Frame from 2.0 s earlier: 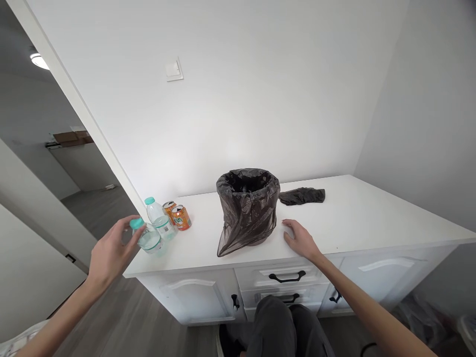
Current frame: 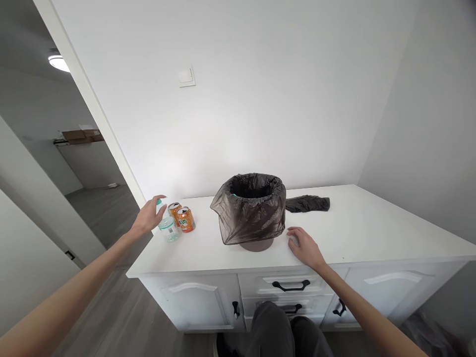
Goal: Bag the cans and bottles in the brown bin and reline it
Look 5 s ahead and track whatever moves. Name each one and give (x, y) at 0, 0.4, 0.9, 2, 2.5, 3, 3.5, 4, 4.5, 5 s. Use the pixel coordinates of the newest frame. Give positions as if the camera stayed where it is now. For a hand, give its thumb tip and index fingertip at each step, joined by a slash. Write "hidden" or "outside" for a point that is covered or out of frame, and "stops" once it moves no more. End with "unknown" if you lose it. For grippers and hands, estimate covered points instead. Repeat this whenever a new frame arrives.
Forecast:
clear plastic bottle with teal cap: (167, 224) (129, 176) (257, 173) hidden hidden hidden hidden hidden hidden hidden
orange soda can: (186, 220) (186, 220) (186, 220) (195, 222) (201, 215) (255, 191) (255, 191) (255, 191) hidden hidden
orange soda can: (175, 212) (175, 212) (175, 212) (175, 212) (175, 212) (175, 212) (183, 215) (207, 167) (254, 197) (254, 197)
left hand: (167, 204)/(166, 198) (137, 165)/(127, 156) (245, 165)/(240, 158) (195, 221)/(199, 207) (202, 212)/(202, 199) (245, 173)/(237, 163) (188, 209)/(184, 202) (206, 154)/(200, 156) (244, 162)/(241, 167) (232, 190)/(237, 186)

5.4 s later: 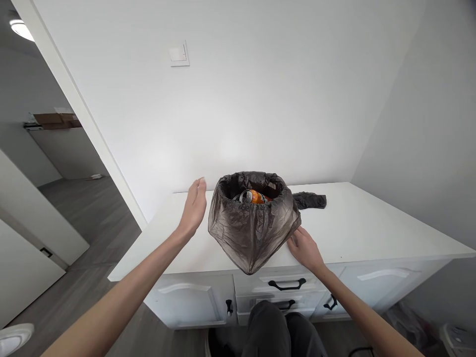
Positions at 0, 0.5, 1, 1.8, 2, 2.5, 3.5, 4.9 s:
translucent black trash bag: (253, 218) (253, 218) (254, 221) (252, 177) (253, 171) (255, 200) (249, 184) (244, 192)
left hand: (203, 185)/(204, 179) (211, 239)/(213, 228) (213, 233)/(218, 232) (194, 156)/(185, 139) (186, 156)/(173, 139) (158, 205)/(142, 195) (200, 150)/(206, 156) (239, 152)/(230, 176)
right hand: (291, 237)/(288, 239) (291, 237)/(290, 239) (280, 235)/(277, 233) (315, 156)/(325, 152) (326, 161)/(336, 161) (345, 216)/(334, 213) (291, 137)/(290, 149) (236, 166)/(243, 173)

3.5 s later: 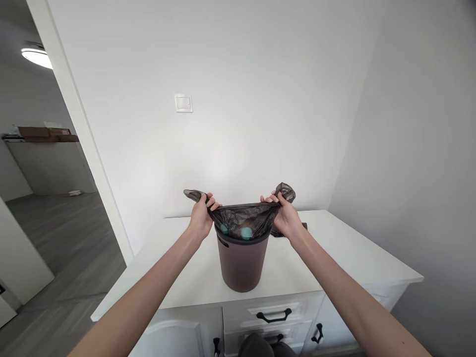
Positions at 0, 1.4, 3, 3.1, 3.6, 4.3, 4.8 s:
translucent black trash bag: (244, 219) (240, 229) (240, 239) (243, 236) (245, 225) (250, 231) (257, 234)
left hand: (205, 191)/(210, 197) (238, 202)/(230, 219) (237, 222)/(243, 219) (237, 222)/(226, 196) (245, 224)/(228, 202) (244, 220)/(248, 228) (260, 225)/(256, 236)
right hand: (276, 187)/(276, 195) (235, 210)/(241, 215) unknown

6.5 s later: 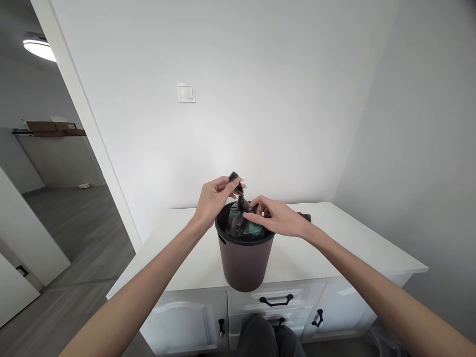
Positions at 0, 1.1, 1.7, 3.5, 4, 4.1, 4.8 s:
translucent black trash bag: (243, 219) (327, 187) (338, 239) (322, 230) stops
spare black trash bag: (305, 217) (305, 217) (305, 217) (305, 217) (305, 217) (261, 213) (259, 219)
brown plastic bin: (245, 258) (245, 249) (236, 235) (230, 226) stops
left hand: (242, 178)/(244, 186) (245, 254)/(238, 237) (237, 238)/(234, 225) unknown
right hand: (248, 215)/(252, 213) (351, 166)/(351, 175) (311, 237)/(315, 240) (262, 238)/(265, 230) (270, 232)/(273, 229) (272, 231)/(277, 224) (268, 243)/(271, 236)

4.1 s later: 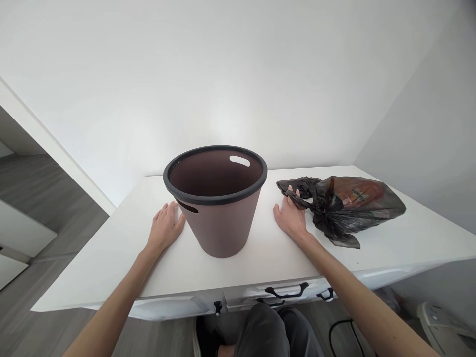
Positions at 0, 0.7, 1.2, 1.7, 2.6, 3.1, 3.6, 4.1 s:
spare black trash bag: (300, 187) (287, 197) (278, 227) (277, 322) outside (226, 345) outside outside
right hand: (278, 205)/(284, 195) (273, 223)/(277, 213) (288, 285)/(276, 264) outside outside/(372, 315) outside/(388, 328) unknown

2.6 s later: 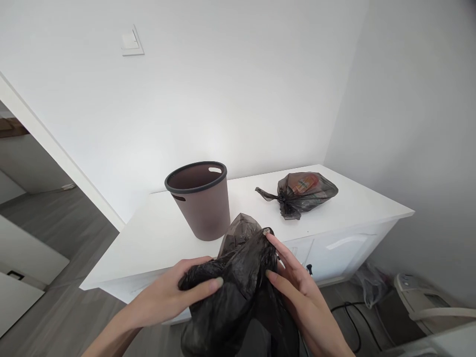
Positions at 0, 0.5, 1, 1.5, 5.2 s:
spare black trash bag: (238, 293) (191, 291) (122, 332) (151, 328) (193, 189)
left hand: (212, 280)/(210, 259) (123, 245)/(137, 240) (58, 239)/(43, 223) (126, 260)/(147, 243) (196, 182)/(189, 179)
right hand: (271, 266)/(270, 237) (260, 255)/(267, 236) (215, 260)/(222, 275) (198, 247)/(213, 268) (200, 151)/(200, 154)

